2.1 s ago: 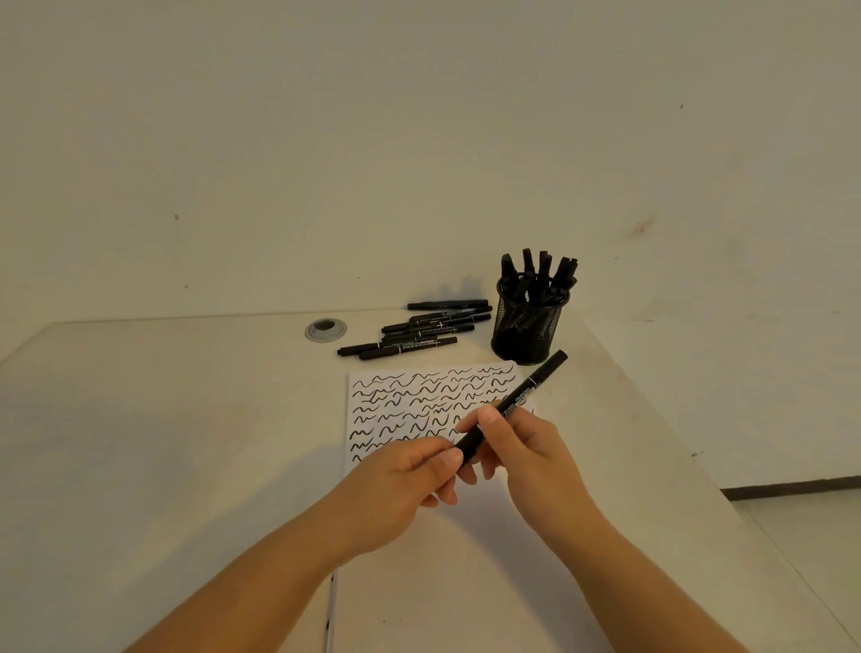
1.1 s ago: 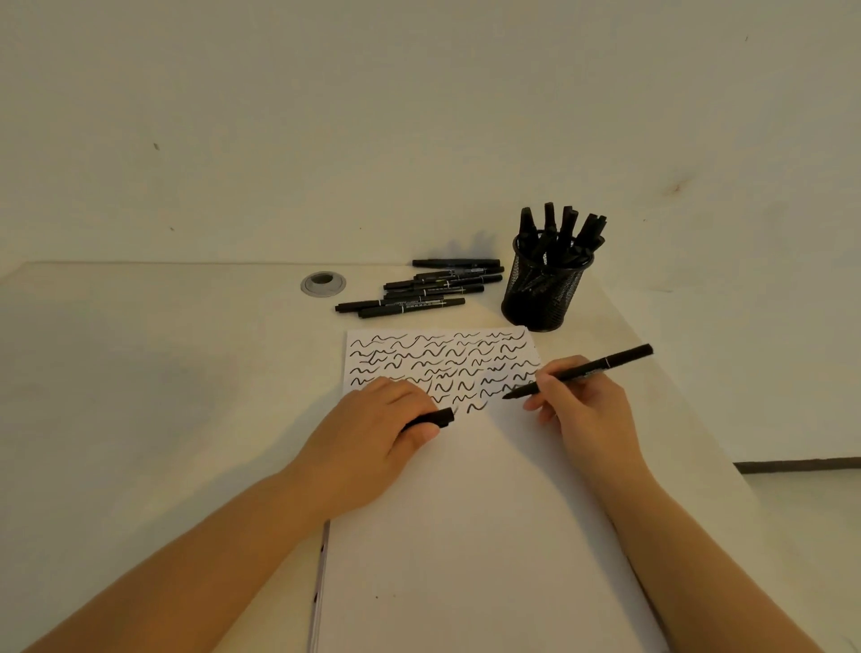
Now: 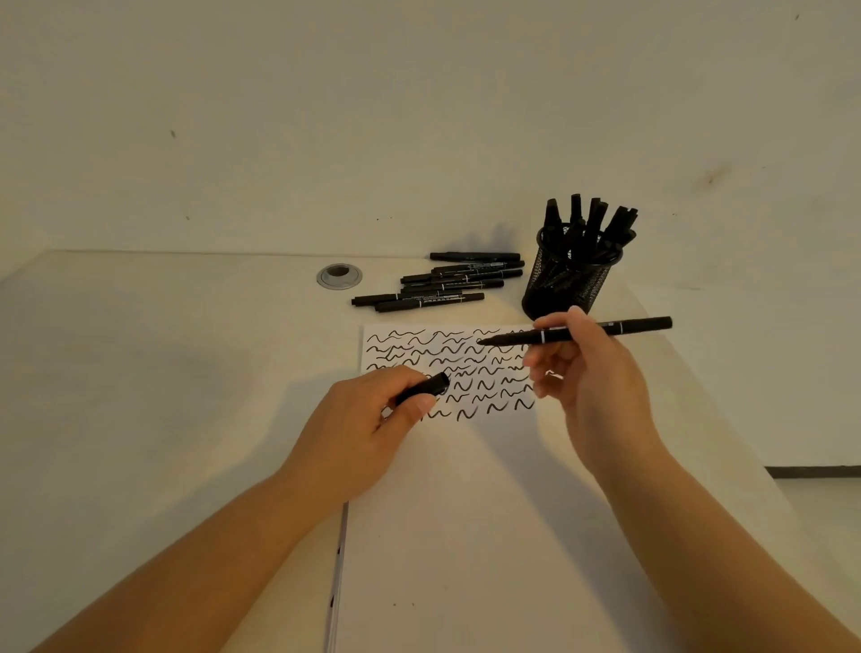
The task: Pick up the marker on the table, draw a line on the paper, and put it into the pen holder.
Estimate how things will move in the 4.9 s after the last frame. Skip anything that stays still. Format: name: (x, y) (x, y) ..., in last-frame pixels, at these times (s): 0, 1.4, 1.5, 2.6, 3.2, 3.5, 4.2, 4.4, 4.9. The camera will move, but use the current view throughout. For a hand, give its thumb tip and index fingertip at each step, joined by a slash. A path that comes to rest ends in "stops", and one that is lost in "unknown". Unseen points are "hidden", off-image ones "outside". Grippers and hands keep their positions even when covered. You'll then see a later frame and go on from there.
black marker: (576, 331) (493, 387) (492, 387) (486, 354) (658, 170) (630, 207) (582, 248) (583, 244) hidden
black marker: (430, 302) (430, 302) (430, 302) (430, 302) (430, 302) (436, 297) (436, 295) (434, 280) (514, 312)
left hand: (431, 392)/(440, 397) (442, 404)/(447, 423) (443, 405)/(451, 425) (450, 356)/(450, 387) (415, 294)/(416, 274) (411, 304)/(412, 284) (407, 291)/(405, 284) (398, 286)/(396, 279) (478, 332)/(491, 336)
right hand: (565, 311)/(531, 326) (488, 381)/(480, 392) (491, 383)/(482, 394) (472, 369)/(465, 348) (655, 169)/(670, 153) (629, 206)/(647, 178) (587, 232)/(583, 219) (585, 233)/(587, 206) (544, 286)/(522, 305)

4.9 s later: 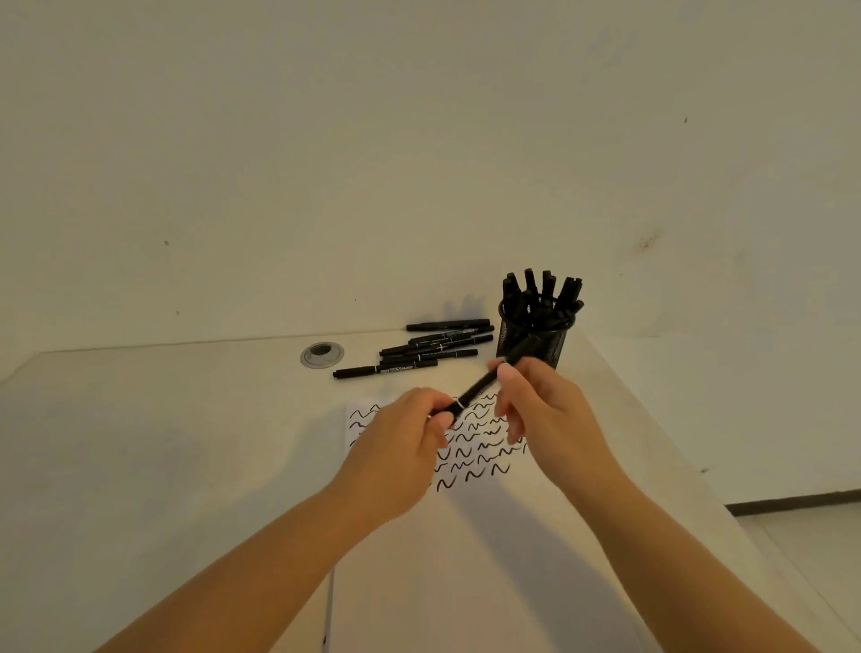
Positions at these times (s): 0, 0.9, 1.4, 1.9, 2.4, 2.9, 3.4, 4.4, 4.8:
black marker: (478, 386) (611, 417) (596, 419) (589, 422) (556, 401) (521, 429) (492, 451) (476, 446) (459, 424)
left hand: (448, 406)/(461, 409) (450, 488)/(440, 542) (455, 495)/(440, 505) (452, 493)/(437, 506) (437, 473)/(427, 498) (441, 483)/(423, 520) (451, 492)/(427, 526) (437, 464)/(432, 519) (425, 438)/(416, 493)
right hand: (500, 364)/(484, 379) (581, 405)/(579, 426) (563, 418)/(557, 426) (556, 421)/(557, 430) (522, 394)/(517, 403) (504, 416)/(493, 434) (485, 431)/(479, 450) (447, 444)/(453, 461) (447, 449)/(439, 425)

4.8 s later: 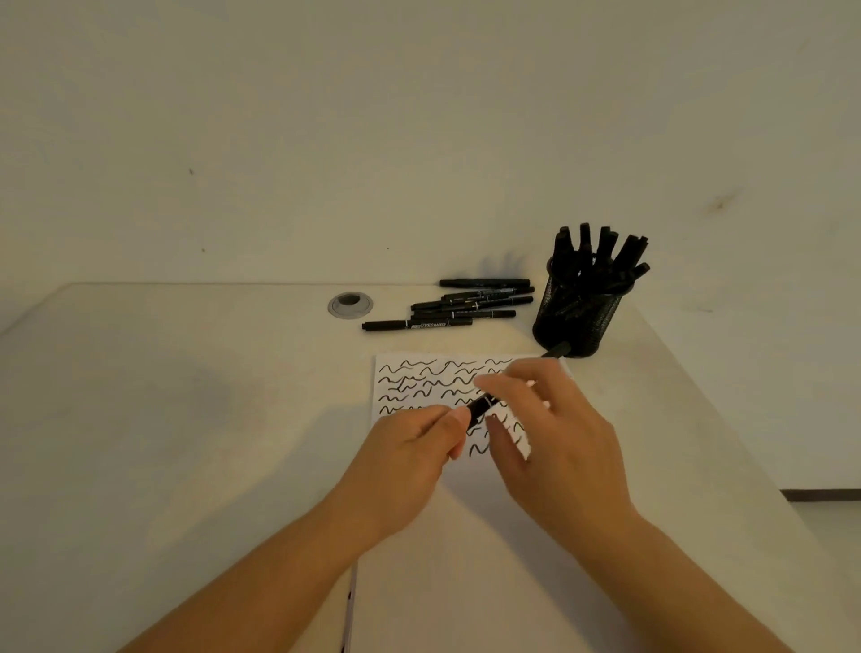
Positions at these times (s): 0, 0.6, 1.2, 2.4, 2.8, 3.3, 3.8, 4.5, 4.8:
black marker: (504, 389) (659, 256) (616, 268) hidden hidden hidden hidden hidden hidden
black marker: (417, 323) (417, 323) (427, 327) (516, 401) (561, 409) (468, 419) (441, 437) (470, 422) (467, 424)
left hand: (466, 401)/(454, 459) (415, 320)/(415, 306) (409, 326)/(403, 322) (468, 425)/(479, 432) (389, 483)/(376, 539) (367, 481)/(367, 489) (352, 418)/(373, 433) (362, 434)/(367, 448) (368, 441)/(379, 445)
right hand: (488, 415)/(482, 389) (650, 251)/(672, 224) (620, 252)/(639, 214) (516, 374)/(487, 396) (534, 384)/(508, 427) (433, 412)/(419, 427) (405, 438)/(405, 449) (454, 408)/(437, 425) (450, 411)/(433, 424)

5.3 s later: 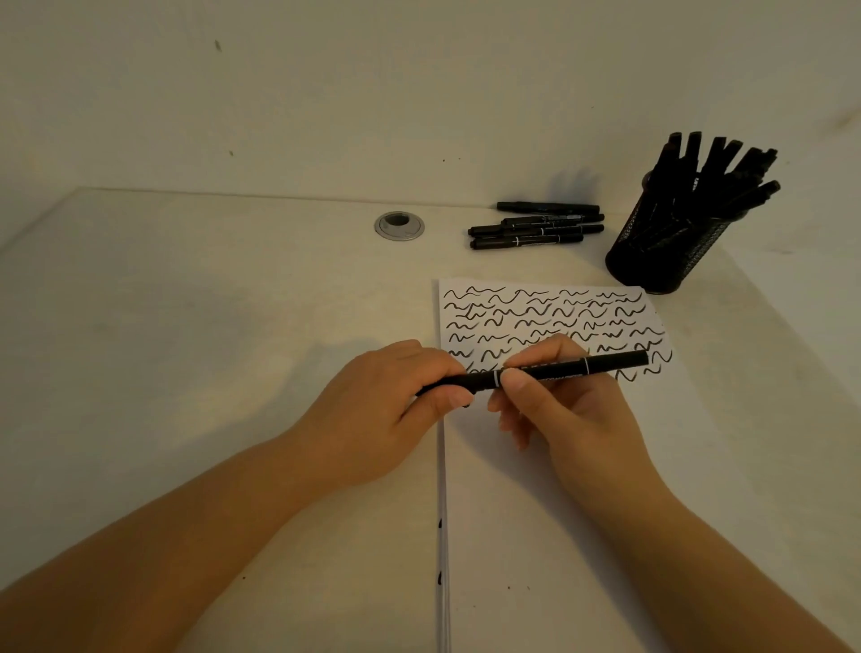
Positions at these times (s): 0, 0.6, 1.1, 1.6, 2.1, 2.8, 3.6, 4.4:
black marker: (534, 373) (537, 377) (533, 352) (635, 284) (846, 107) (708, 186) hidden hidden
black marker: (527, 241) (527, 241) (527, 241) (527, 241) (534, 237) (536, 245) (608, 241) (554, 359)
left hand: (473, 383)/(465, 395) (465, 389)/(470, 427) (477, 359)/(471, 382) (575, 205)/(560, 214) (496, 237)/(496, 228) (511, 240)/(500, 234) (563, 283)/(575, 289) (519, 395)/(513, 463)
right hand: (499, 372)/(504, 376) (498, 383)/(501, 379) (520, 368)/(522, 357) (627, 313)/(640, 297) (832, 110)/(858, 96) (690, 195)/(707, 184) (606, 246)/(594, 257) (526, 339)/(517, 385)

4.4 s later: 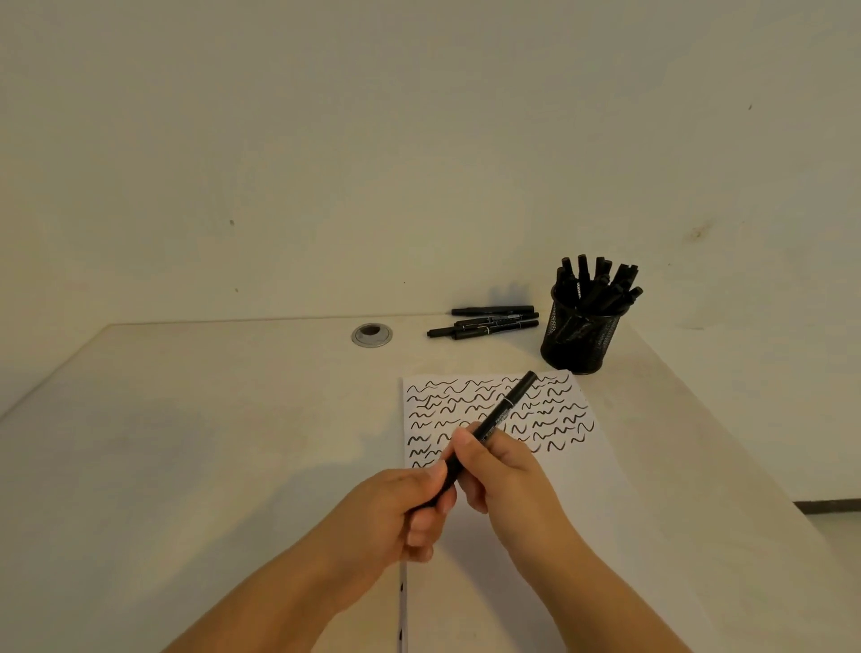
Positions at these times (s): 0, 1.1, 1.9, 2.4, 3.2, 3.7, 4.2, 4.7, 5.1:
black marker: (479, 435) (508, 459) (542, 441) (516, 450) (489, 463) (488, 448) (509, 416) (637, 264) (630, 263)
left hand: (449, 465)/(445, 518) (402, 428)/(415, 455) (419, 455)/(417, 474) (428, 469)/(430, 477) (434, 468)/(432, 504) (435, 458)/(442, 487) (464, 409)/(458, 419) (469, 337)/(463, 322) (477, 328)/(474, 316)
right hand: (457, 421)/(450, 457) (457, 462)/(462, 459) (500, 431)/(495, 441) (503, 441)/(480, 449) (461, 464)/(471, 467) (466, 442)/(465, 453) (481, 426)/(481, 407) (626, 250)/(643, 233) (621, 254)/(660, 203)

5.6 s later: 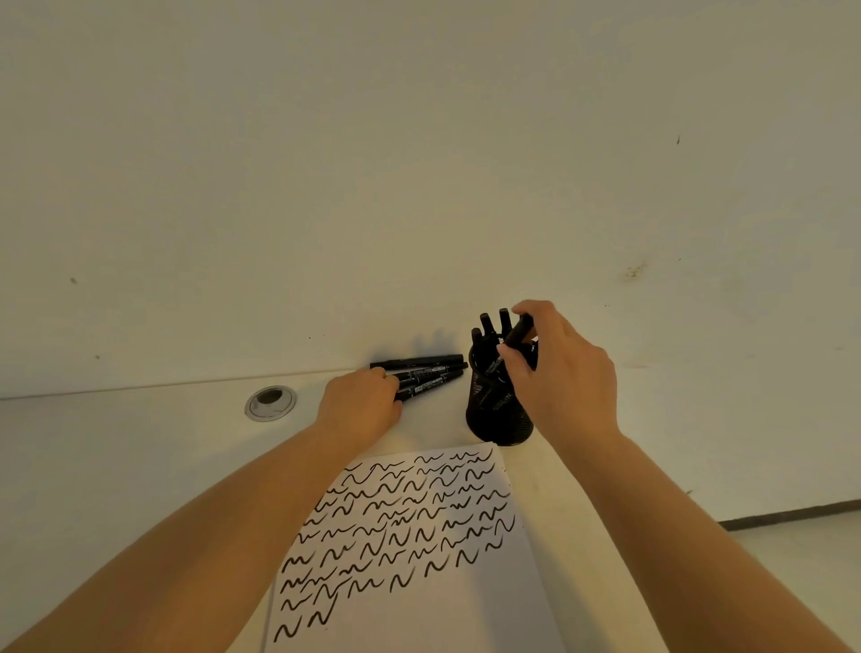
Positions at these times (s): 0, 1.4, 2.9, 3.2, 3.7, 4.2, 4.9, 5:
black marker: (424, 385) (390, 534) (457, 555) (453, 554) (406, 575) (392, 585) (389, 572) (390, 565)
left hand: (402, 392)/(393, 383) (332, 599)/outside (294, 597)/(309, 598) (296, 612)/(305, 624) (306, 614)/(316, 623) (317, 621)/(320, 633) (320, 608)/outside (322, 593)/(314, 646)
right hand: (502, 339)/(517, 307) (355, 535)/(332, 588) (408, 551)/(395, 582) (427, 545)/(404, 572) (391, 588)/(387, 587) (368, 596)/(353, 618) (363, 582)/(353, 616) (359, 600)/(364, 630)

